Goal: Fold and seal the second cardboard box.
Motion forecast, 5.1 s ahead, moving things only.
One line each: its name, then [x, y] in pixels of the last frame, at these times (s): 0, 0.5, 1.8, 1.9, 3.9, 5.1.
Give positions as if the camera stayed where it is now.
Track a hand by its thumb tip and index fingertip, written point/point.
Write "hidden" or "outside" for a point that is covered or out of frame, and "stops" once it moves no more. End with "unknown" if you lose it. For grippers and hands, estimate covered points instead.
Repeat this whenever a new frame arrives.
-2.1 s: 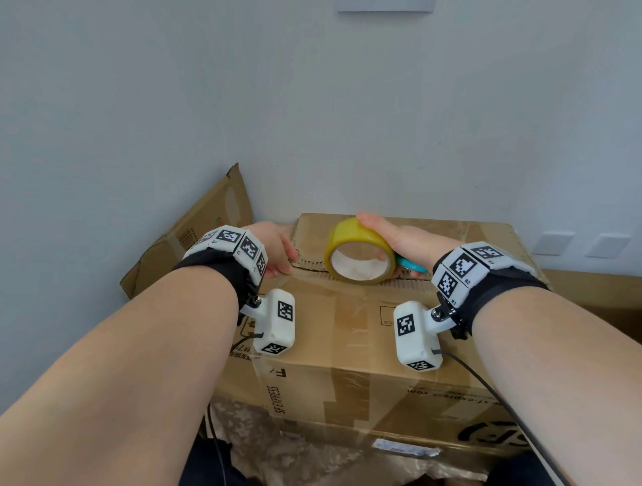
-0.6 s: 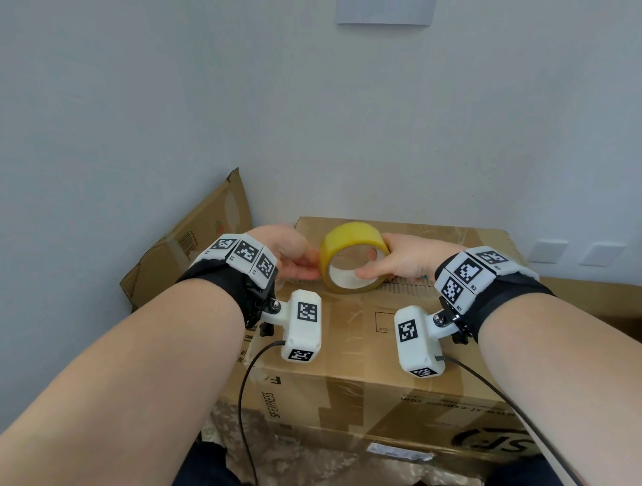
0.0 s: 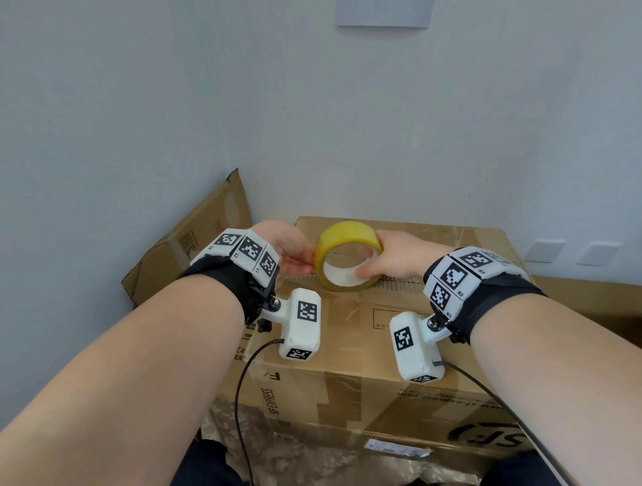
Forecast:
yellow tape roll: [348, 257] [339, 251] [319, 248] [320, 247] [325, 248] [321, 243]
left hand: [310, 266]/[319, 263] [283, 257]/[286, 256] [255, 288]/[257, 279] [255, 289]/[262, 281] [258, 266]/[287, 275] [285, 371]/[292, 287]
right hand: [355, 273]/[363, 257] [362, 258]/[363, 251] [341, 238]/[340, 236] [341, 240]/[342, 241] [342, 247]/[347, 245] [336, 233]/[338, 243]

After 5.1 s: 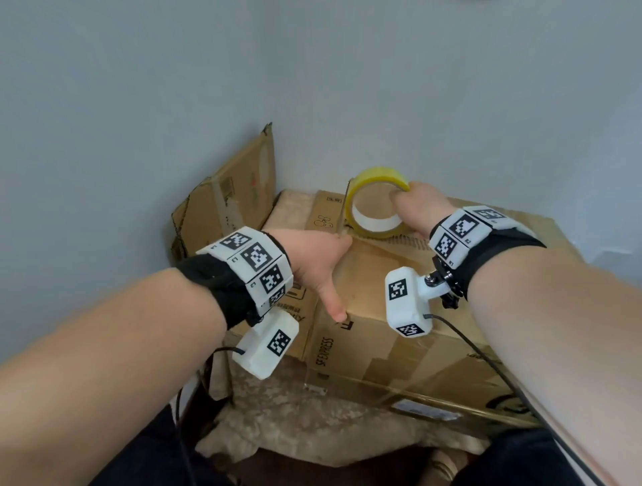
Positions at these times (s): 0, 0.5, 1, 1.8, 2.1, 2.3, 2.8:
yellow tape roll: [377, 203] [386, 206] [395, 206] [472, 224] [470, 222] [474, 222] [480, 220]
left hand: [344, 320]/[345, 243] [341, 305]/[349, 231] [356, 277]/[350, 203] [349, 267]/[359, 218] [375, 268]/[372, 216] [377, 269]/[371, 218] [377, 268]/[370, 222]
right hand: [397, 194]/[394, 206] [397, 202]/[398, 214] [401, 212]/[410, 219] [488, 230]/[478, 222] [484, 226]/[476, 220] [482, 220]/[479, 214] [442, 179]/[442, 193]

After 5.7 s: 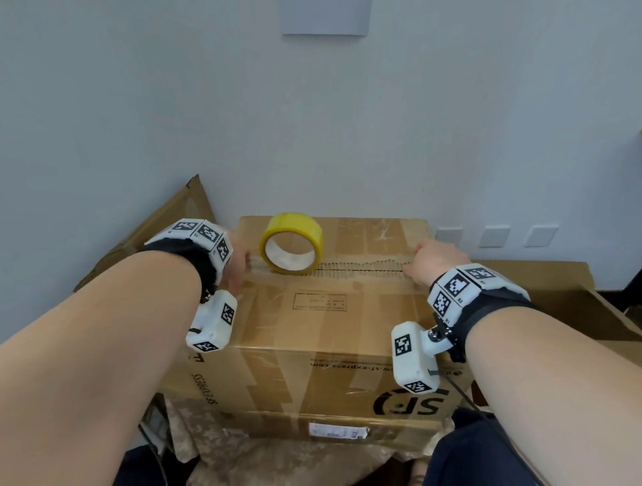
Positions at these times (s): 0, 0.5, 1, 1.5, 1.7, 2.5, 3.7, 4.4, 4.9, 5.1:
yellow tape roll: [292, 243] [292, 243] [300, 245] [325, 243] [363, 246] [363, 235] [350, 255] [346, 259] [351, 257] [356, 257]
left hand: [236, 290]/[235, 264] [252, 286]/[236, 262] [296, 314]/[279, 271] [287, 303]/[281, 264] [287, 306]/[281, 266] [310, 306]/[315, 257] [311, 304]/[315, 259] [294, 279]/[251, 263] [332, 304]/[295, 270] [343, 334]/[318, 281]
right hand: [414, 266]/[418, 266] [402, 261]/[400, 273] [308, 254]/[334, 235] [351, 244]/[348, 245] [384, 242]/[379, 240] [362, 234]/[376, 228] [324, 241]/[346, 239] [323, 242]/[350, 239] [327, 239]/[351, 235] [329, 239]/[350, 231]

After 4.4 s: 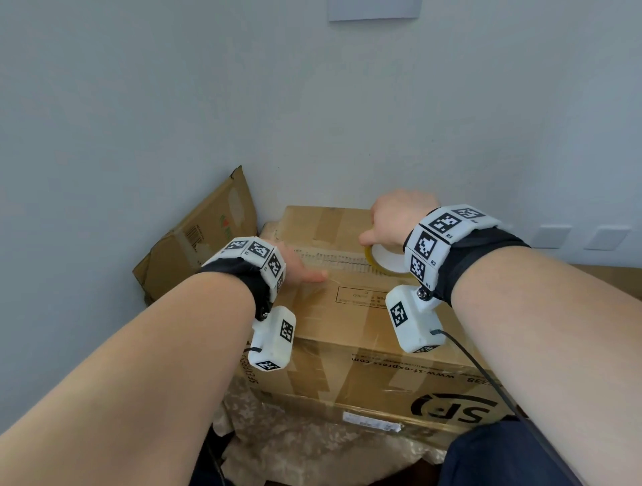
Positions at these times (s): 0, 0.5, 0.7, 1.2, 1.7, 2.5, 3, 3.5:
yellow tape roll: [386, 255] [388, 253] [392, 253] [405, 248] [404, 246] [417, 240] [487, 239] [507, 240]
left hand: [331, 272]/[288, 254] [369, 299]/[331, 263] [379, 331]/[354, 275] [378, 335]/[374, 265] [366, 349]/[370, 263] [380, 348]/[374, 262] [365, 330]/[372, 261] [392, 335]/[394, 255]
right hand: [361, 236]/[389, 234] [365, 233]/[391, 230] [368, 233]/[390, 226] [370, 229]/[404, 221] [374, 228]/[405, 215] [454, 238]/[437, 221] [504, 228]/[505, 215] [553, 248]/[546, 250]

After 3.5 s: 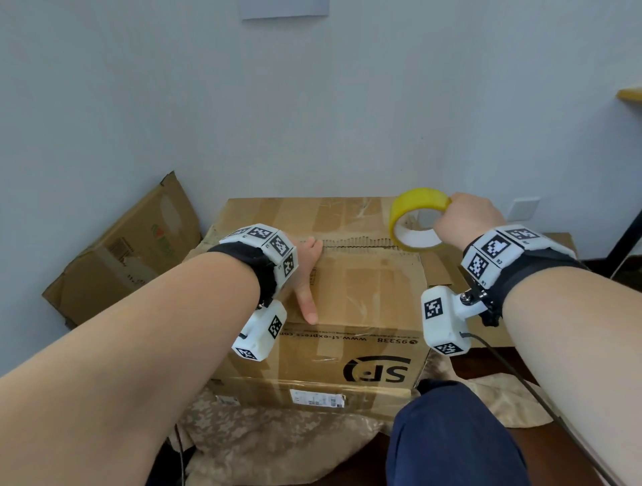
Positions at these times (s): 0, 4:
yellow tape roll: [419, 219] [430, 259]
left hand: [316, 321]/[319, 245] [173, 229]/[186, 254]
right hand: [451, 222]/[447, 224] [255, 265]/[262, 262]

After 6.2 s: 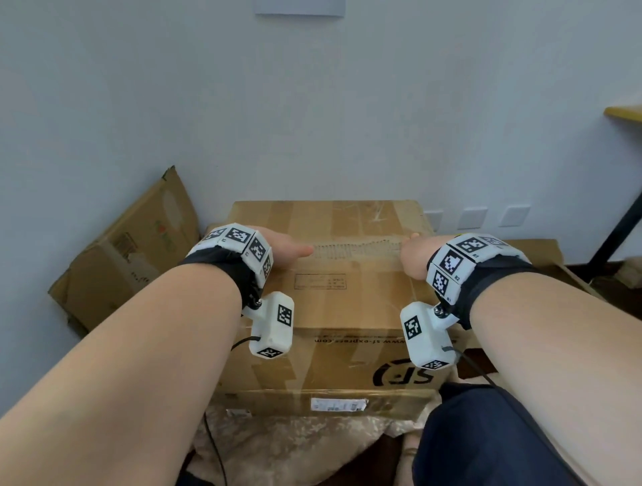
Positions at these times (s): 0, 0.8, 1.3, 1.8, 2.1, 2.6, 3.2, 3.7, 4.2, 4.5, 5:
SF Express cardboard box: [326, 301] [326, 301] [326, 301] [326, 301] [326, 301] [326, 301] [326, 301] [326, 301] [348, 279] [345, 280] [326, 272]
small teal cutter: hidden hidden hidden hidden hidden hidden [266, 261] [350, 254] hidden hidden hidden
left hand: [308, 248]/[283, 248] [185, 239]/[214, 263] [184, 221]/[225, 242] [205, 241]/[237, 265] [191, 225]/[228, 249] [200, 252]/[228, 281] [196, 247]/[220, 288] [225, 279]/[229, 287] [264, 217]/[255, 213] [266, 225]/[252, 225] [337, 238]/[329, 229]

